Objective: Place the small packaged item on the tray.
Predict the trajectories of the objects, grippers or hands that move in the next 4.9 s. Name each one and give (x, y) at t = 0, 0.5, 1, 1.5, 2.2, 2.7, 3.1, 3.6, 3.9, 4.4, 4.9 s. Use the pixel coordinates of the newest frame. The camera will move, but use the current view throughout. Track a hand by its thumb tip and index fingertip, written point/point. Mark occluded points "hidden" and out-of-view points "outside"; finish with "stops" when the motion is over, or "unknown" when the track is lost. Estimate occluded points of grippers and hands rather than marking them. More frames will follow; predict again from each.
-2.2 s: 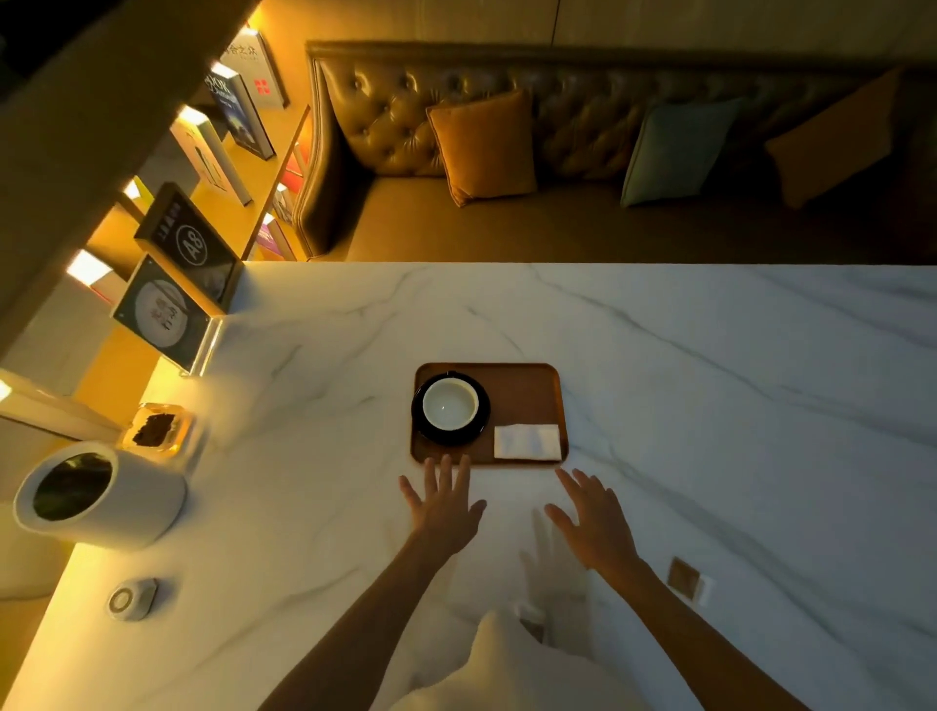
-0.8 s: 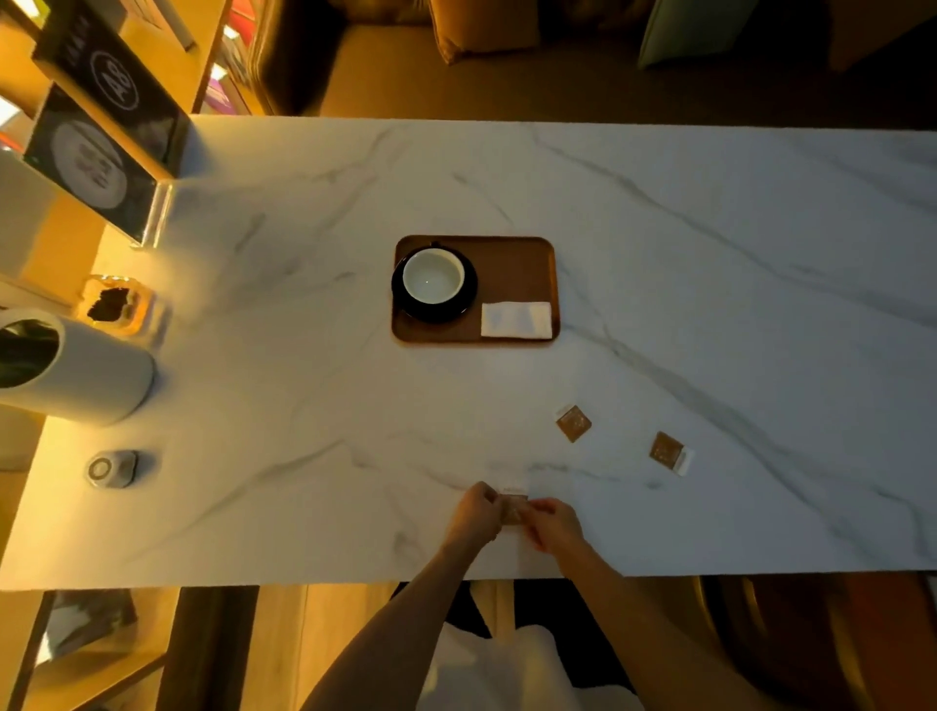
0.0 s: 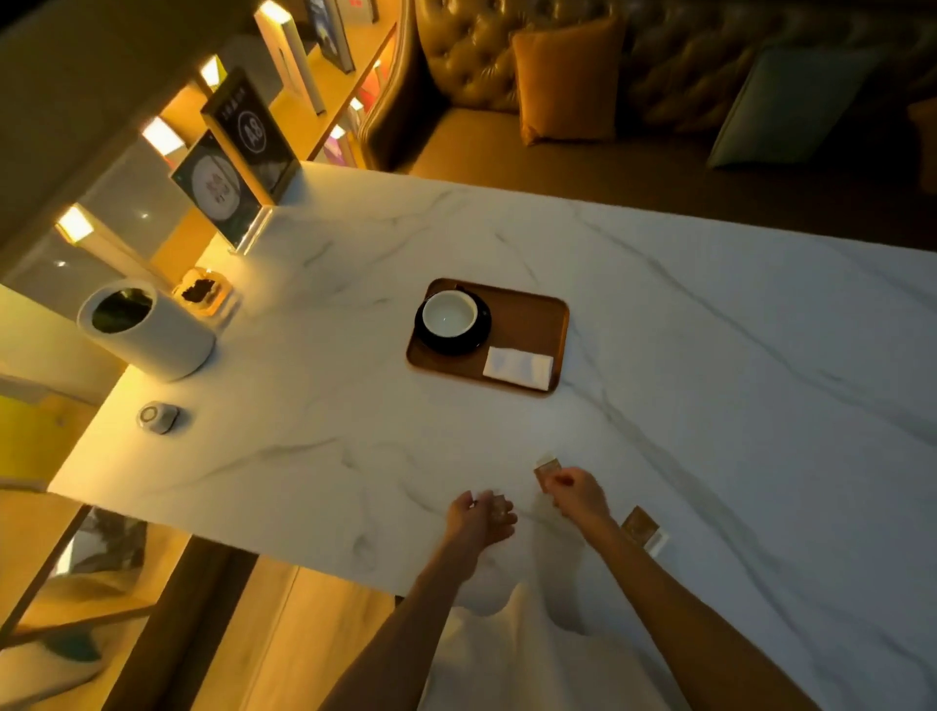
small brown and white packet: (495, 507) (476, 504) (542, 494) (534, 498) (535, 510) (577, 526) (570, 503) (572, 514) (579, 523) (579, 518) (578, 495)
small brown and white packet: (549, 474) (546, 472) (562, 483) (548, 495) (550, 509) (594, 531) (584, 512) (586, 527) (594, 536) (594, 531) (591, 506)
small brown and white packet: (643, 529) (643, 529) (643, 529) (634, 526) (621, 521) (585, 524) (576, 503) (577, 516) (585, 526) (586, 520) (583, 500)
left hand: (491, 496)/(502, 502) (490, 497)/(489, 497) (540, 479)/(554, 488) (549, 503)/(559, 499) (553, 513)/(555, 505) (580, 499)/(603, 516) (568, 492)/(594, 493) (570, 513)/(589, 510) (576, 515)/(600, 521) (572, 510)/(596, 523) (569, 498)/(595, 489)
right hand: (549, 480)/(550, 482) (553, 473)/(564, 475) (565, 493)/(575, 491) (591, 509)/(586, 504) (640, 520)/(635, 515) (590, 497)/(574, 486) (581, 517)/(574, 456) (576, 544)/(575, 476) (585, 555)/(583, 484) (582, 545)/(589, 474) (605, 495)/(591, 472)

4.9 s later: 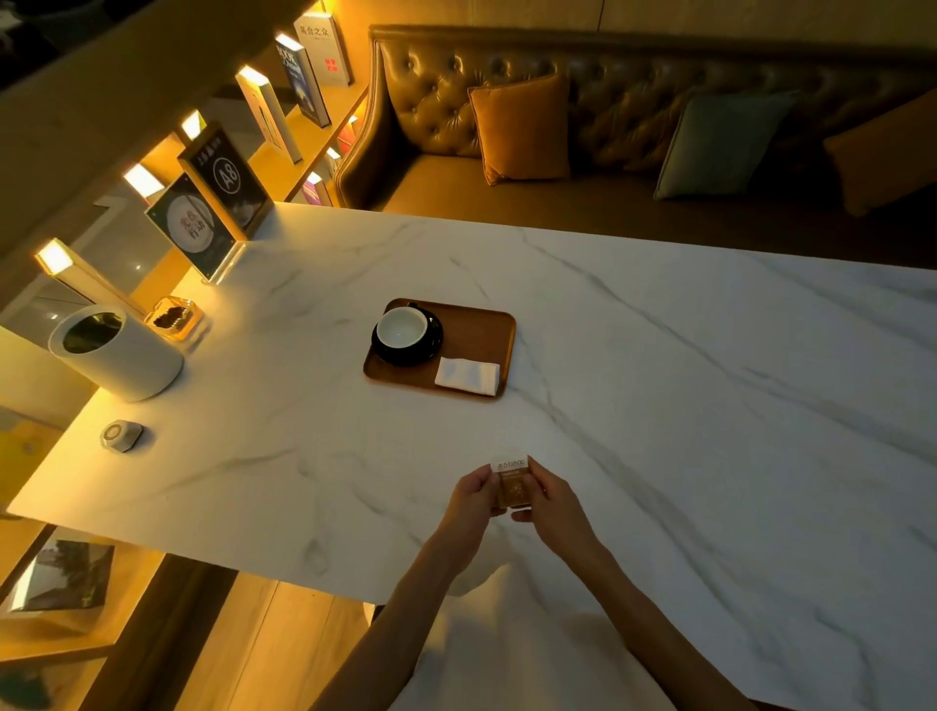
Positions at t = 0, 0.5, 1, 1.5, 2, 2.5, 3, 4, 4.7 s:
small brown and white packet: (512, 482) (511, 471) (496, 485) (442, 465) (418, 403) (470, 335) (481, 341) stops
small brown and white packet: (512, 482) (511, 471) (496, 485) (442, 465) (418, 403) (470, 335) (481, 341) stops
small brown and white packet: (512, 482) (511, 471) (495, 483) (438, 460) (411, 394) (466, 326) (479, 332) stops
left hand: (495, 478)/(520, 469) (494, 473)/(516, 469) (482, 484)/(482, 471) (423, 463)/(432, 461) (390, 403)/(399, 396) (447, 333)/(451, 329) (462, 338)/(468, 337) (470, 343)/(477, 340) (472, 340)/(479, 335)
right hand: (527, 474)/(518, 455) (520, 476)/(529, 434) (511, 483)/(507, 462) (458, 467)/(450, 444) (435, 398)/(441, 384) (485, 333)/(491, 329) (497, 345)/(505, 336) (495, 350)/(504, 335) (487, 352)/(503, 334)

